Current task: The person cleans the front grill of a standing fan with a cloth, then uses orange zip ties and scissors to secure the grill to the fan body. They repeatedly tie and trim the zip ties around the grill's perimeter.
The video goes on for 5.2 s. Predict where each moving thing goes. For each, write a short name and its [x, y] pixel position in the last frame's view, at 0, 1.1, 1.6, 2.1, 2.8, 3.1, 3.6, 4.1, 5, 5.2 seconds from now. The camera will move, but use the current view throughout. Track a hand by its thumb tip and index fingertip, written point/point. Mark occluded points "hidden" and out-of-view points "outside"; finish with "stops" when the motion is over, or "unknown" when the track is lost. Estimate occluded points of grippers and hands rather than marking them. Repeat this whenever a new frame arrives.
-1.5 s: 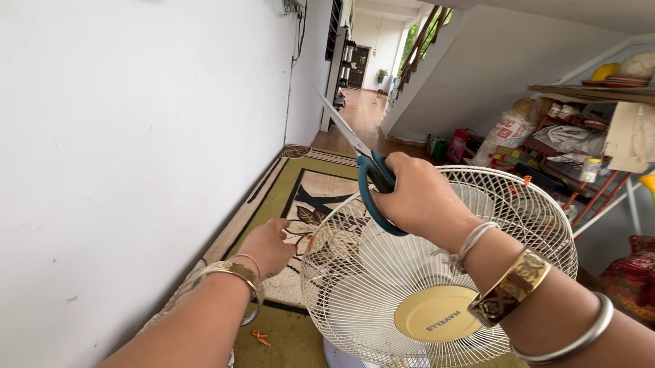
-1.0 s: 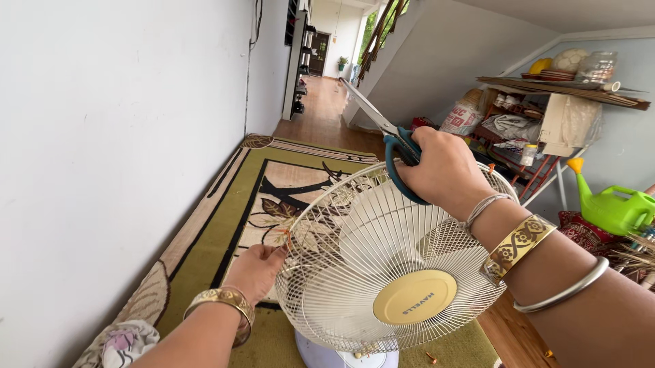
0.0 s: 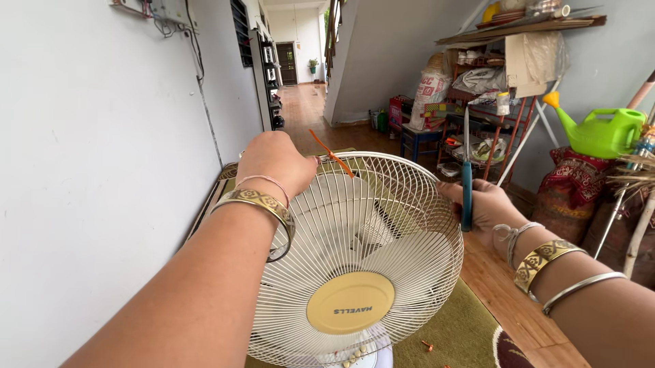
teal-handled scissors: [467, 172] [349, 116] [357, 114] [363, 99] [366, 111] [360, 115] [407, 154] [472, 351] hidden hidden
white wire fan grill with yellow hub: [348, 266] [337, 257] [337, 260] [342, 264] [341, 262] [342, 262] [342, 264] [323, 268] [333, 264] [333, 264]
long orange tie: [333, 155] [320, 138] [329, 141] [340, 144] [342, 145] [340, 146] [343, 147] [343, 148] [343, 148] [340, 131]
left hand: [316, 162]/[291, 168] [326, 138]/[322, 157] [327, 136]/[324, 150] [331, 153]/[339, 149] [333, 151]/[334, 152] [324, 148]/[329, 150] [325, 147]/[321, 136] [440, 302]/[449, 290] [325, 153]/[321, 125] [331, 128]/[329, 130]
right hand: [442, 186]/[453, 189] [342, 161]/[358, 152] [349, 159]/[360, 151] [347, 135]/[354, 134] [354, 152]/[368, 151] [355, 164]/[365, 154] [389, 177]/[403, 188] [463, 350]/[476, 367] [396, 166]/[391, 154] [364, 172]/[329, 162]

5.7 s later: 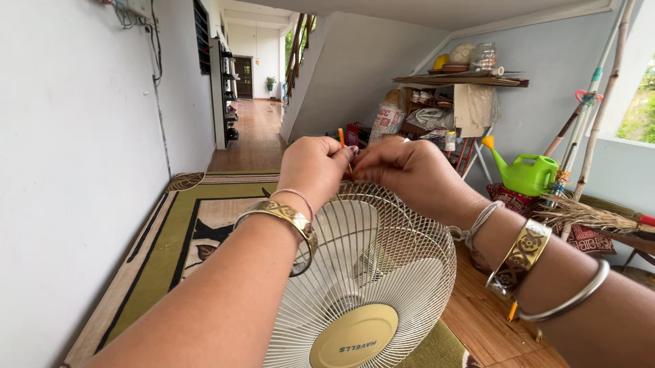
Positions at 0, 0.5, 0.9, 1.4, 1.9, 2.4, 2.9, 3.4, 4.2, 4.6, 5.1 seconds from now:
white wire fan grill with yellow hub: [348, 291] [348, 291] [348, 291] [348, 291] [348, 291] [348, 291] [348, 291] [348, 291] [348, 291] [350, 305] [341, 288]
long orange tie: [346, 155] [353, 153] [370, 168] [350, 163] [350, 168] [350, 175] [353, 170] [353, 176] [359, 184] stops
left hand: [353, 150]/[349, 163] [360, 146]/[352, 146] [364, 181]/[355, 169] [343, 171]/[345, 169] [346, 172]/[348, 173] [343, 175]/[338, 176] [343, 174]/[336, 180] [350, 154]/[348, 165] [314, 159]/[302, 163] [250, 183]/[242, 211] [196, 236]/[197, 245]
right hand: [361, 173]/[355, 172] [356, 171]/[355, 168] [371, 167]/[371, 163] [367, 159]/[365, 157] [357, 173]/[350, 163] [356, 166]/[347, 165] [356, 177]/[355, 163] [361, 167]/[364, 162] [347, 217]/[365, 221] [437, 209]/[444, 199] [440, 207]/[430, 210]

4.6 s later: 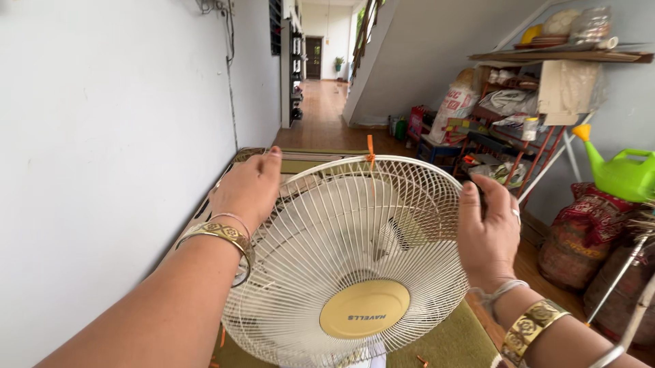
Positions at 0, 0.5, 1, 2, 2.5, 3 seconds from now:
white wire fan grill with yellow hub: [356, 271] [355, 257] [346, 271] [356, 257] stops
left hand: [275, 150]/[271, 177] [231, 195]/[234, 205] [211, 342]/[213, 359] [252, 204]/[244, 210] [233, 185]/[233, 183] [282, 171]/[286, 174]
right hand: [464, 189]/[477, 180] [473, 189]/[467, 193] [320, 160]/[344, 150] [415, 140]/[426, 155] [377, 142]/[381, 141] [428, 148]/[428, 173]

